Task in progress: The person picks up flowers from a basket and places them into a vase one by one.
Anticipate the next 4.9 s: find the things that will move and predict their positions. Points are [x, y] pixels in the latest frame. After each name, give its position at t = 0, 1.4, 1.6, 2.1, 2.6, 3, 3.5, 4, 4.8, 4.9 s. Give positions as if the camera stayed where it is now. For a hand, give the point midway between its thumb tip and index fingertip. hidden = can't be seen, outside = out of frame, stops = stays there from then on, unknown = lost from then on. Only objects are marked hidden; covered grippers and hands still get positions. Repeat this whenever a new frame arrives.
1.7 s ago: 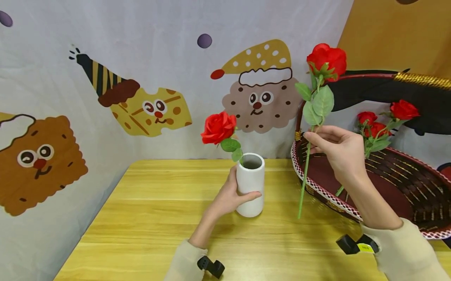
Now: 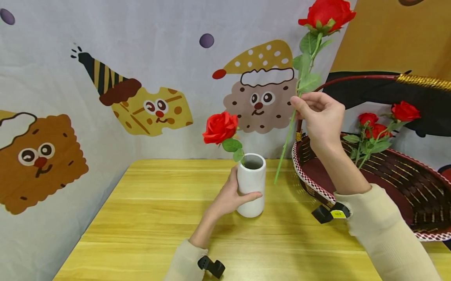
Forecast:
red rose with leafy stem: [307, 70] [290, 68] [285, 72] [273, 82] [265, 89] [261, 96] [257, 101] [251, 109] [246, 115] [245, 117]
right hand: [297, 99] [279, 100] [275, 106] [268, 115] [263, 122] [260, 129] [257, 135] [253, 140] [250, 146] [250, 146]

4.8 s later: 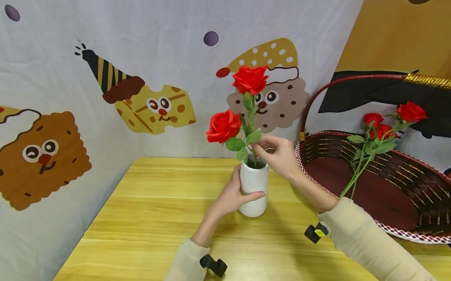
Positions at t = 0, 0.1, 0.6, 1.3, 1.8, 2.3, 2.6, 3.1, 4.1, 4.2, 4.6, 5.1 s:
red rose with leafy stem: [250, 114] [249, 116] [250, 117] [245, 124] stops
right hand: [254, 145] [254, 146] [253, 149] [253, 156] [254, 156] [255, 155] [255, 154] [261, 148] [275, 138] [278, 136] [292, 129] [314, 123]

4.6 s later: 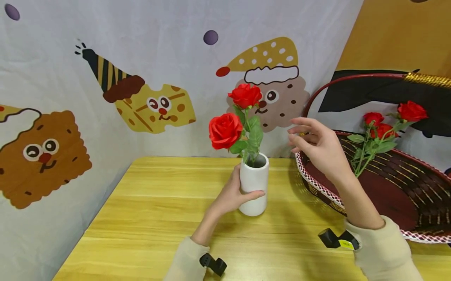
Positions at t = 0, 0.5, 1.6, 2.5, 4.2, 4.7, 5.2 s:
right hand: [292, 128] [313, 122] [368, 114] [399, 125] [377, 153] [378, 150] [379, 147]

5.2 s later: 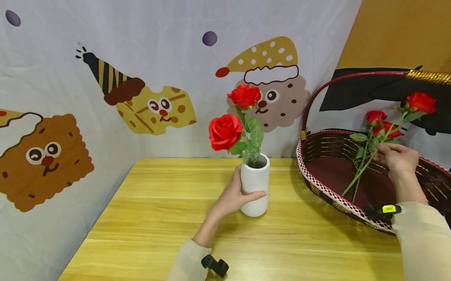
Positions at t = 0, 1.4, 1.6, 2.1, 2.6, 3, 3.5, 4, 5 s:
red rose with leafy stem: [388, 133] [390, 127] [391, 126] [387, 125] [377, 127] [367, 131] [353, 139] [344, 142] [341, 108]
right hand: [381, 146] [387, 128] [386, 128] [380, 130] [373, 133] [360, 140] [345, 150] [335, 155] [335, 125]

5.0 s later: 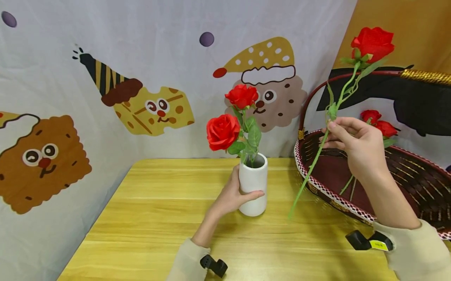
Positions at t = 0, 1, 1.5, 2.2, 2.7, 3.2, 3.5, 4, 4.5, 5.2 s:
red rose with leafy stem: [336, 108] [360, 79] [352, 78] [322, 82] [309, 91] [298, 97] [291, 103] [284, 107] [278, 110] [271, 115]
right hand: [331, 125] [351, 88] [343, 84] [311, 99] [298, 109] [289, 117] [284, 122] [277, 128] [272, 133] [268, 137]

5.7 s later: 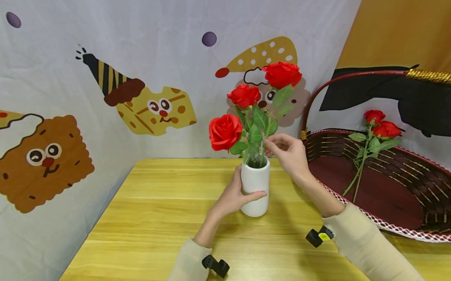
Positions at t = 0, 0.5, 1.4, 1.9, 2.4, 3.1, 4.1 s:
right hand: [267, 142] [264, 145] [263, 148] [270, 148] [275, 151] [303, 141] [355, 118]

